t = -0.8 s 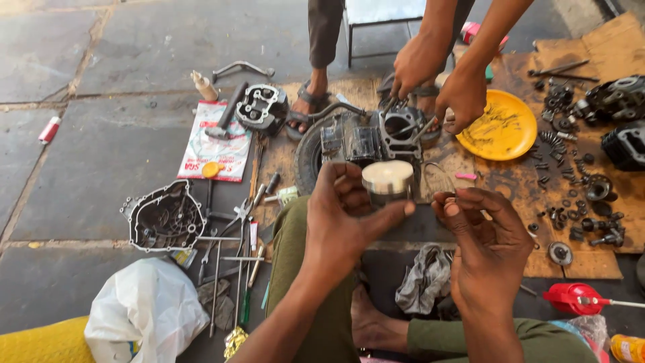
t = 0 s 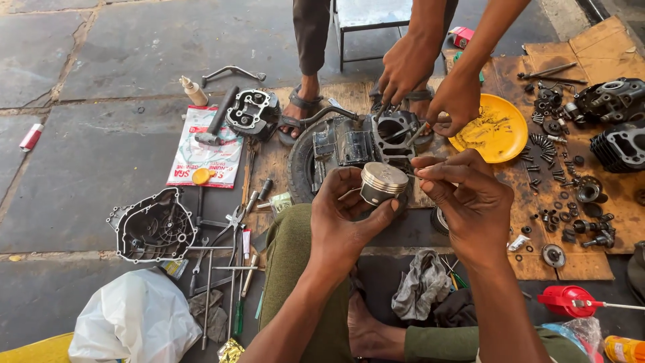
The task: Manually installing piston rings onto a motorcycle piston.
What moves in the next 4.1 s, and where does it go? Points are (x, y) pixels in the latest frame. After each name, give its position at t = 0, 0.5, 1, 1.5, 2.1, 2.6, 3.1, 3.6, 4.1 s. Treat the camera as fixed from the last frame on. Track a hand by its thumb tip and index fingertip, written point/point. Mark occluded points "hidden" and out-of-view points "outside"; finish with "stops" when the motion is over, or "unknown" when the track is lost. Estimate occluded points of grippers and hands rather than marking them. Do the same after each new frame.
silver motorcycle piston: (383, 184) (386, 185) (389, 185) (389, 186) (396, 195) (388, 192) (392, 197) (408, 235) (401, 210)
thin metal piston ring: (413, 173) (404, 183) (405, 182) (406, 182) (418, 184) (401, 186) (400, 189) (436, 213) (433, 208)
left hand: (395, 205)/(370, 175) (399, 210)/(369, 175) (401, 211)/(371, 175) (397, 210)/(373, 175) (360, 183)/(410, 194) (353, 181)/(401, 194) (356, 184)/(399, 175) (369, 209)/(412, 180) (366, 196)/(401, 171)
right hand: (421, 184)/(424, 174) (416, 199)/(421, 191) (418, 199)/(420, 194) (421, 205)/(424, 199) (436, 208)/(444, 202) (414, 212)/(419, 204) (423, 221)/(417, 216) (459, 250)/(467, 246) (450, 234)/(455, 231)

